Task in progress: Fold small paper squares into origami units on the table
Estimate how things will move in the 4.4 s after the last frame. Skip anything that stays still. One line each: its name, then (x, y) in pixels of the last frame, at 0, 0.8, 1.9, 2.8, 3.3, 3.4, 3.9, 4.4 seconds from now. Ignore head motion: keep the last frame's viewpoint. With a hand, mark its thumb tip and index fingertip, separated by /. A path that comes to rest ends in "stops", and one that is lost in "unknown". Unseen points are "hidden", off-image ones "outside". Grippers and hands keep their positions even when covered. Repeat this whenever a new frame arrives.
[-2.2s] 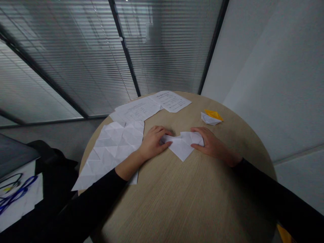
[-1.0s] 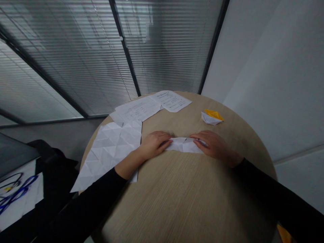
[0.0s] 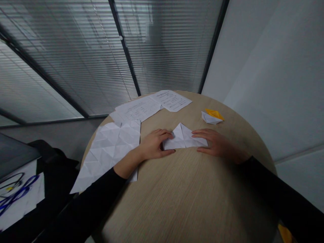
white folded origami paper: (183, 138) (183, 138) (183, 138) (183, 134) (183, 134) (183, 134) (186, 145) (187, 147)
left hand: (174, 152)/(175, 139) (169, 141)/(167, 133) (168, 139)/(166, 137) (169, 138)/(169, 139) (169, 141)/(171, 134) (169, 141)/(171, 135) (167, 142)/(172, 141) (170, 142)/(173, 144)
right hand: (197, 149)/(191, 138) (198, 141)/(197, 129) (197, 137)/(198, 133) (200, 137)/(197, 134) (197, 138)/(192, 130) (197, 138)/(193, 129) (200, 141)/(197, 142) (200, 142)/(199, 143)

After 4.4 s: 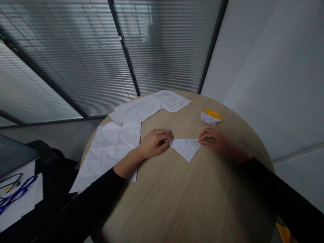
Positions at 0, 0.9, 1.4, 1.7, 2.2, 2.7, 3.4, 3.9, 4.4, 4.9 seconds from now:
white folded origami paper: (186, 147) (184, 148) (181, 148) (179, 148) (177, 147) (177, 146) (180, 146) (182, 135) (181, 140) (180, 140)
left hand: (169, 142)/(172, 144) (172, 139)/(172, 133) (171, 135)/(170, 131) (170, 133)/(169, 131) (168, 131)/(167, 131) (166, 129)/(168, 127) (176, 151)/(175, 149) (172, 136)/(169, 141) (170, 138)/(169, 138) (171, 141)/(172, 137)
right hand: (199, 141)/(198, 143) (189, 142)/(184, 141) (184, 139)/(179, 139) (179, 140)/(181, 141) (180, 143)/(183, 142) (180, 143)/(182, 143) (185, 145)/(187, 145) (193, 137)/(198, 137) (191, 138)/(190, 136) (188, 140)/(184, 134)

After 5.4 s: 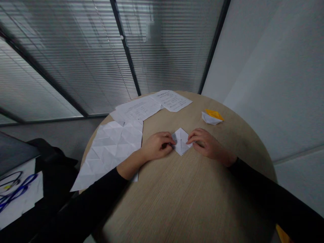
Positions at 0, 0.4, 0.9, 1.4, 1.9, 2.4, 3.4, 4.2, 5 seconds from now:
left hand: (171, 147)/(176, 148) (174, 145)/(174, 134) (173, 145)/(174, 131) (171, 137)/(173, 136) (175, 143)/(173, 145) (176, 147)/(177, 142) (172, 138)/(173, 134) (175, 137)/(173, 136) (175, 150)/(177, 146)
right hand: (191, 144)/(187, 146) (186, 143)/(184, 132) (188, 142)/(186, 131) (195, 137)/(188, 139) (187, 144)/(186, 146) (184, 144)/(180, 141) (186, 134)/(181, 132) (181, 139)/(182, 136) (181, 147)/(179, 145)

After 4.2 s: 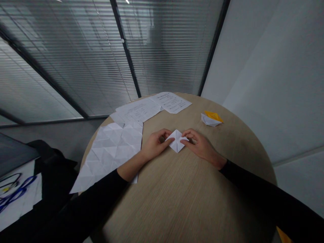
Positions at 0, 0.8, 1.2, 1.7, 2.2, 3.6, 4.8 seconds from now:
white folded origami paper: (177, 140) (177, 144) (178, 147) (177, 146) (178, 141) (178, 144) (179, 150)
left hand: (175, 139)/(173, 137) (175, 152)/(176, 147) (174, 143)/(174, 141) (172, 144)/(176, 138) (173, 141)/(173, 141) (176, 149)/(175, 140) (177, 148)/(174, 148)
right hand: (181, 140)/(182, 138) (181, 149)/(178, 147) (181, 142)/(185, 146) (179, 145)/(175, 138) (183, 140)/(183, 142) (178, 149)/(176, 139) (181, 155)/(178, 149)

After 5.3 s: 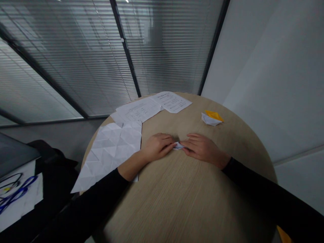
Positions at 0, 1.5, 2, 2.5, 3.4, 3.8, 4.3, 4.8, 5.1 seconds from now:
white folded origami paper: (178, 146) (178, 145) (178, 147) (179, 149) (184, 139) (181, 141) (180, 146) (180, 133) (180, 135)
left hand: (177, 145)/(173, 148) (180, 152)/(180, 143) (181, 155)/(177, 148) (180, 159)/(180, 153) (177, 146)/(180, 138) (177, 143)/(175, 144) (178, 141)/(175, 144) (168, 131)/(166, 134) (178, 141)/(173, 137)
right hand: (183, 149)/(178, 148) (181, 149)/(180, 144) (181, 152)/(182, 146) (180, 154)/(181, 153) (188, 136)/(189, 135) (183, 143)/(182, 143) (183, 142)/(182, 145) (192, 130)/(193, 134) (187, 135)/(191, 138)

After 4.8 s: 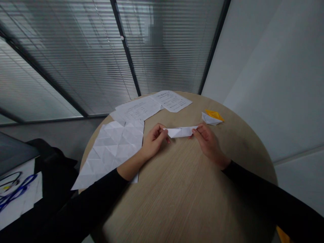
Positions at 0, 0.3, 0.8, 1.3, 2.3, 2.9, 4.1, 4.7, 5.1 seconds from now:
white folded origami paper: (180, 132) (180, 134) (178, 136) (180, 139) (222, 114) stops
creased white paper sheet: (119, 148) (119, 148) (119, 148) (119, 148) (119, 148) (117, 153) (181, 143) (182, 147) (182, 148)
left hand: (168, 130)/(166, 133) (178, 140)/(172, 137) (177, 140)/(174, 130) (176, 140)/(174, 135) (178, 146)/(177, 138) (151, 151)/(149, 136) (208, 175)/(202, 154) (177, 149)/(173, 131) (175, 145)/(173, 133)
right hand: (192, 130)/(193, 133) (187, 134)/(191, 137) (186, 137)/(188, 138) (185, 139)/(185, 135) (227, 116)/(228, 111) (196, 148)/(190, 133) (204, 137)/(200, 125) (184, 150)/(179, 132) (183, 129)/(182, 119)

